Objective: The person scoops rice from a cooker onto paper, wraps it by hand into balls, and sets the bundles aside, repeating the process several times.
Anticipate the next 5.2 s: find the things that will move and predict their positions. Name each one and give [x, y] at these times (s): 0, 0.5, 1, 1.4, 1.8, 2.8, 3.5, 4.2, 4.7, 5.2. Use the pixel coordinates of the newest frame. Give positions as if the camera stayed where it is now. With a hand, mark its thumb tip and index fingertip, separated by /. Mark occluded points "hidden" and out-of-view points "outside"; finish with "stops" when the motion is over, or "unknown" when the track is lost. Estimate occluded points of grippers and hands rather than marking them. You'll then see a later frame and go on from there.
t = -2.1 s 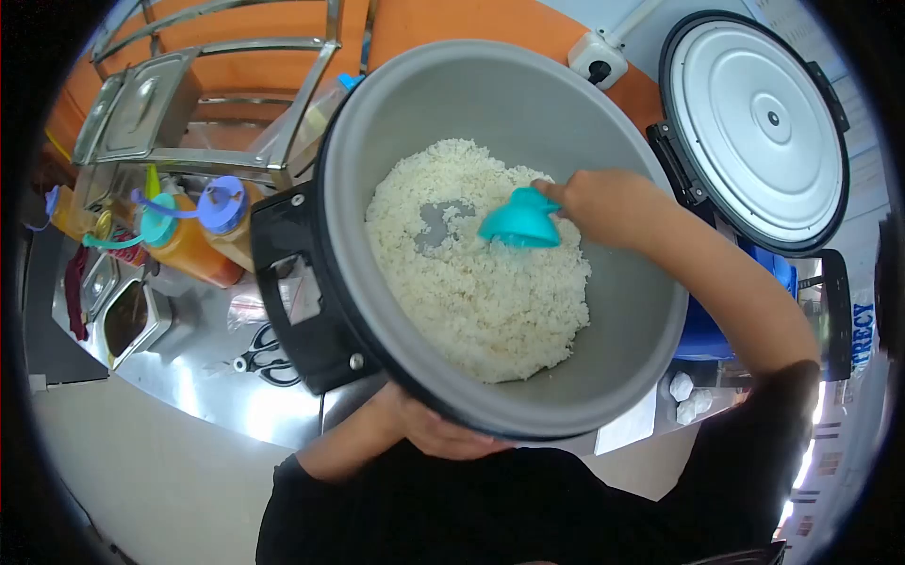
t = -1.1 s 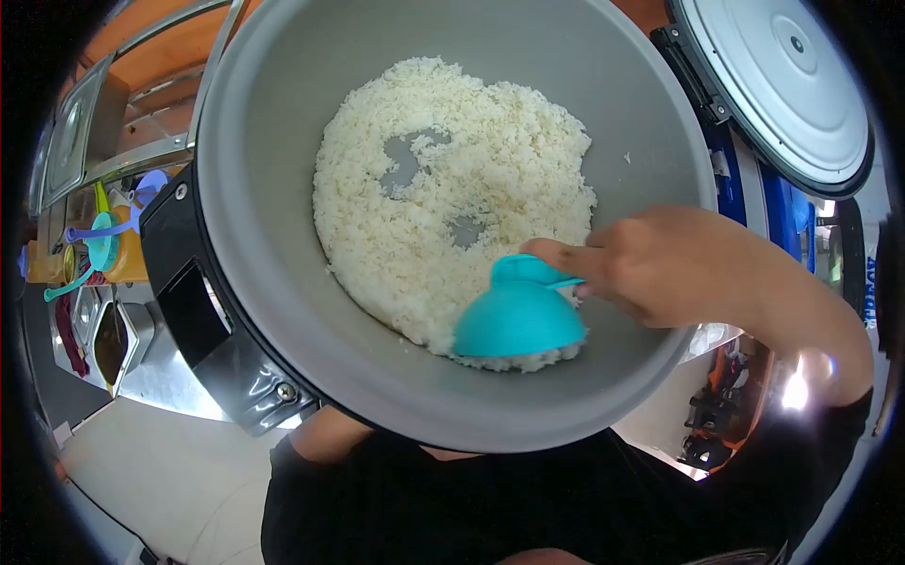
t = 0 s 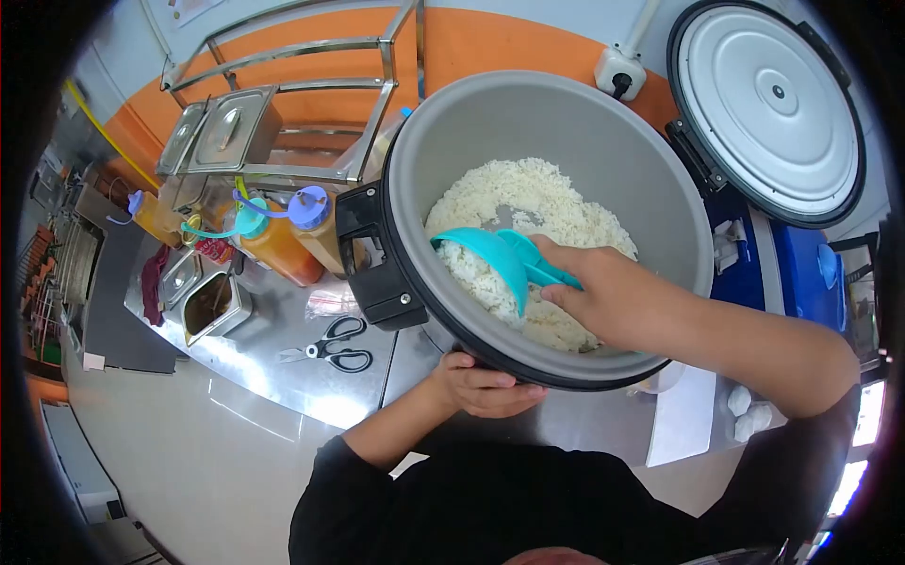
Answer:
teal plastic rice scoop: [502, 261] [501, 241] [539, 289] [542, 319] [514, 294] [534, 254] [756, 423] [696, 409] [696, 404] [724, 393]
scooped portion of white rice: hidden hidden hidden [539, 351] [502, 318] [491, 242] [764, 400] hidden hidden [694, 406]
left hand: [528, 384]/[537, 394] [533, 381]/[540, 393] [505, 399]/[512, 402] [510, 419]/[535, 393] [504, 404]/[515, 398] [531, 385]/[543, 396] [635, 450]/[651, 442] [673, 433]/[680, 401] [672, 432]/[677, 400] [667, 442]/[677, 423]
right hand: [546, 293]/[530, 246] [556, 260]/[521, 204] [596, 286]/[563, 259] [608, 300]/[567, 278] [567, 299]/[540, 267] [570, 290]/[579, 297] [771, 437]/[759, 447] [706, 432]/[712, 410] [708, 424]/[709, 406] [730, 409]/[740, 389]

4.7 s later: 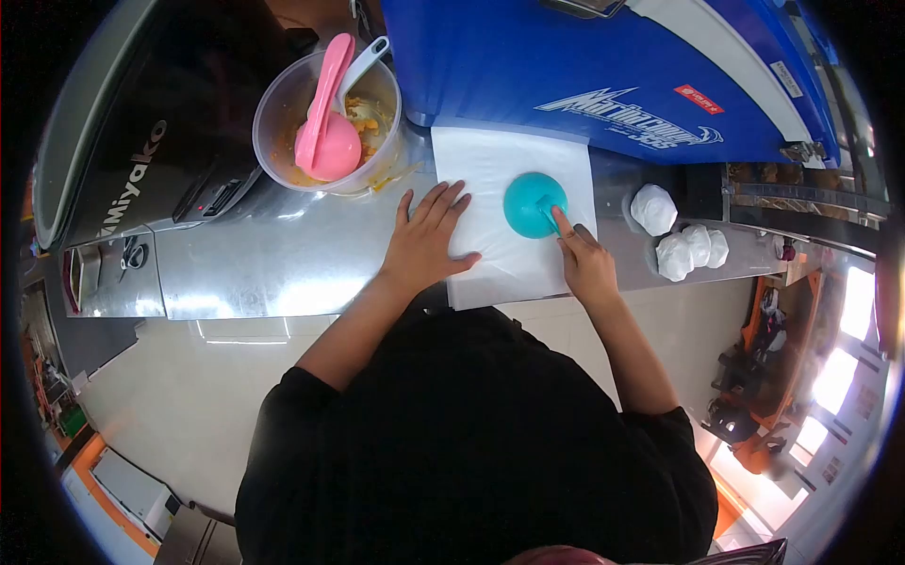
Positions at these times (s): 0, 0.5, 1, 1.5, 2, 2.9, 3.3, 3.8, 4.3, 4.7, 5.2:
teal plastic rice scoop: [536, 206] [598, 190] [531, 202] [535, 204] [609, 207] [619, 204] stops
white wrapping paper sheet: [512, 219] [512, 219] [512, 219] [512, 219] [512, 219] [535, 220] [532, 224] [528, 223] [540, 224] [538, 212] [542, 231]
left hand: [473, 254]/[464, 198] [470, 271]/[480, 239] [563, 304]/[586, 271] [570, 310]/[597, 290] [558, 285]/[567, 276] [495, 292]/[517, 286] [456, 266]/[483, 257] [486, 204]/[477, 201] [544, 180]/[558, 158] [529, 177]/[531, 165] [538, 213]/[558, 210]
right hand: [566, 244]/[553, 209] [609, 219]/[630, 185] [566, 235]/[549, 185] [576, 240]/[576, 194] [616, 249]/[638, 231] [587, 306]/[590, 296] [591, 292]/[595, 287] [603, 251]/[599, 256] [548, 263]/[557, 229] [548, 256]/[552, 226] [580, 249]/[577, 213]

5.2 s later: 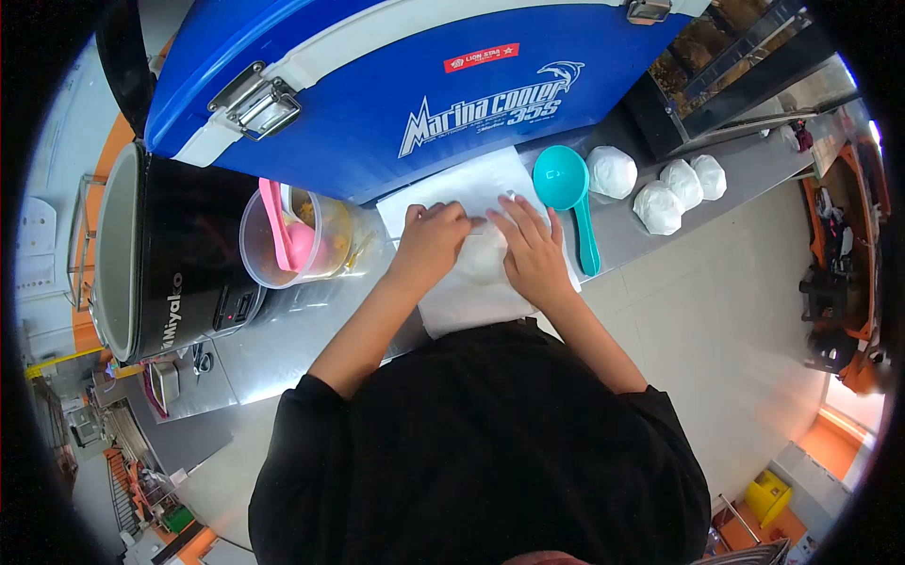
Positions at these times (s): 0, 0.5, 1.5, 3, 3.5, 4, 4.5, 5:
white wrapping paper sheet: [484, 247] [501, 254] [500, 247] [475, 267] [478, 267] [487, 267] [485, 258] [490, 255]
left hand: [459, 236]/[478, 224] [453, 248]/[470, 237] [454, 227]/[460, 222] [455, 258]/[466, 250] [444, 280]/[453, 267] [453, 283]/[455, 273] [450, 293]/[454, 276] [449, 271]/[454, 259]
right hand: [515, 250]/[490, 220] [558, 221]/[555, 214] [547, 225]/[557, 222] [513, 242]/[503, 228] [522, 262]/[515, 250] [522, 258]/[518, 257] [533, 277]/[521, 263] [521, 254]/[526, 252]

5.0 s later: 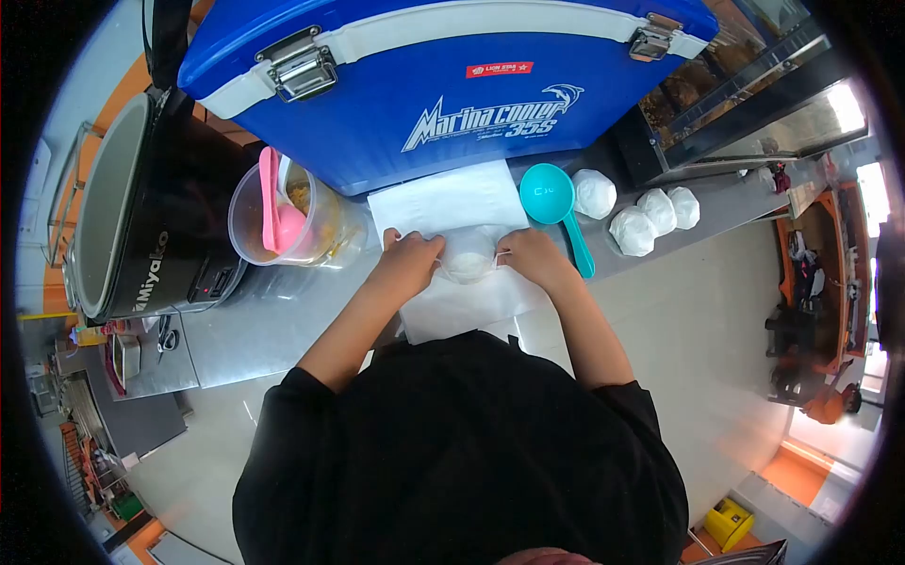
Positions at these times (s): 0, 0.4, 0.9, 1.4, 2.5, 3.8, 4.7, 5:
teal plastic rice scoop: [553, 203] [553, 203] [553, 203] [553, 203] [553, 203] [553, 203] [604, 241] [90, 154]
white wrapping paper sheet: [470, 260] [468, 258] [468, 256] [469, 259] [526, 271] [593, 244] [549, 245] [549, 245]
left hand: [431, 269]/[437, 258] [426, 280]/[429, 266] [430, 261]/[430, 252] [444, 292]/[437, 283] [511, 300]/[502, 231] [436, 299]/[444, 261] [121, 352]/[119, 358] [94, 321]/[73, 329]
right hand: [501, 260]/[506, 258] [504, 259]/[501, 252] [506, 258]/[506, 252] [505, 268]/[499, 262] [553, 256]/[566, 253] [600, 234]/[619, 240] [560, 250]/[606, 244] [81, 156]/[86, 99]

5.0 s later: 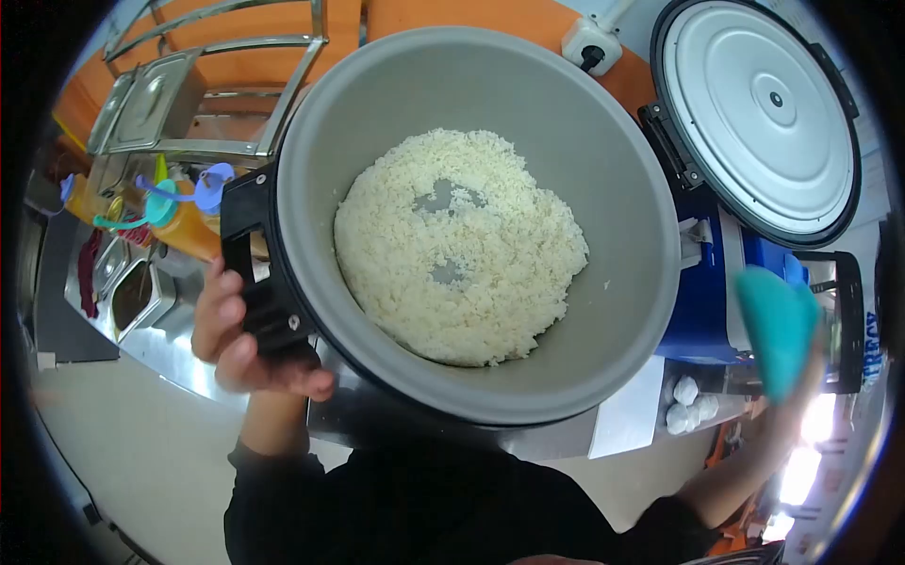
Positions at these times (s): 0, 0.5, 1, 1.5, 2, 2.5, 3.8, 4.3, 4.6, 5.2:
teal plastic rice scoop: [775, 325] [477, 331] [482, 128] [486, 192] [498, 192] [522, 221] [478, 137] [435, 211] [411, 273] [424, 302]
left hand: [323, 362]/[221, 350] [308, 348]/[232, 350] [329, 343]/[293, 348] [339, 352]/[308, 352] [326, 343]/[304, 338] [330, 338]/[297, 325] [339, 355]/[291, 343] [344, 355]/[290, 348] [335, 339]/[287, 344] [312, 340]/[278, 323]
right hand: [788, 344]/[805, 310] [534, 312]/[500, 287] [534, 134]/[501, 92] [552, 188]/[495, 155] [553, 195]/[517, 154] [558, 228]/[546, 192] [520, 119]/[466, 97] [466, 202]/[454, 176] [465, 280]/[455, 243] [485, 318]/[481, 267]

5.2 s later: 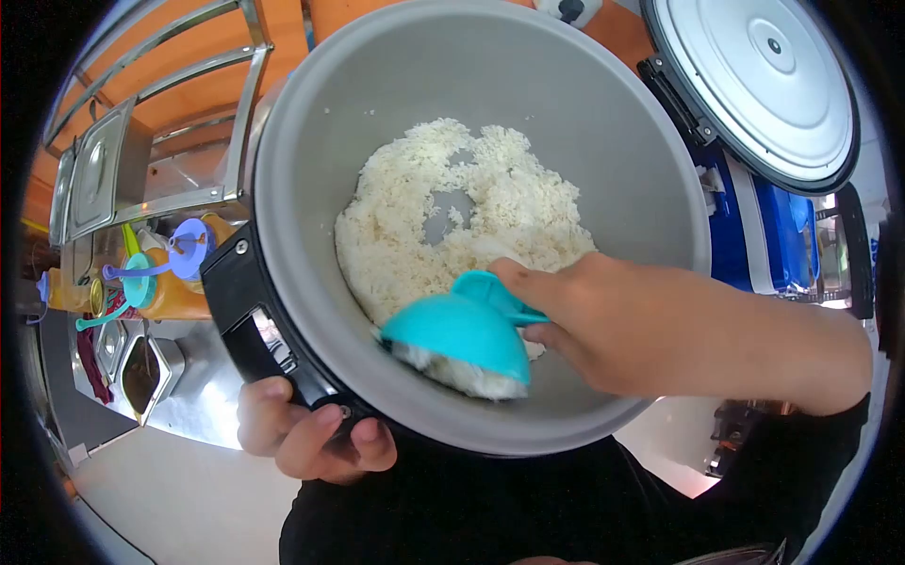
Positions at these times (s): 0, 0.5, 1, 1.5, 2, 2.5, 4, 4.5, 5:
teal plastic rice scoop: [464, 329] [419, 234] [448, 263] [478, 340] [439, 298] [434, 266] [731, 371] [680, 352] [681, 351]
scooped portion of white rice: hidden hidden hidden [481, 390] [420, 332] [398, 271] [733, 360] hidden hidden
left hand: [365, 422]/[321, 415] [375, 403]/[328, 409] [372, 409]/[327, 414] [363, 416]/[316, 412] [377, 409]/[323, 411] [375, 410]/[326, 408] [587, 443]/[580, 449] [647, 382]/[655, 352] [646, 384]/[656, 353]
right hand: [545, 346]/[522, 282] [473, 238]/[443, 194] [511, 253]/[475, 211] [557, 335]/[521, 287] [524, 324]/[493, 267] [496, 304]/[480, 273] [724, 387]/[720, 393] [680, 372]/[692, 349] [677, 370]/[688, 344]

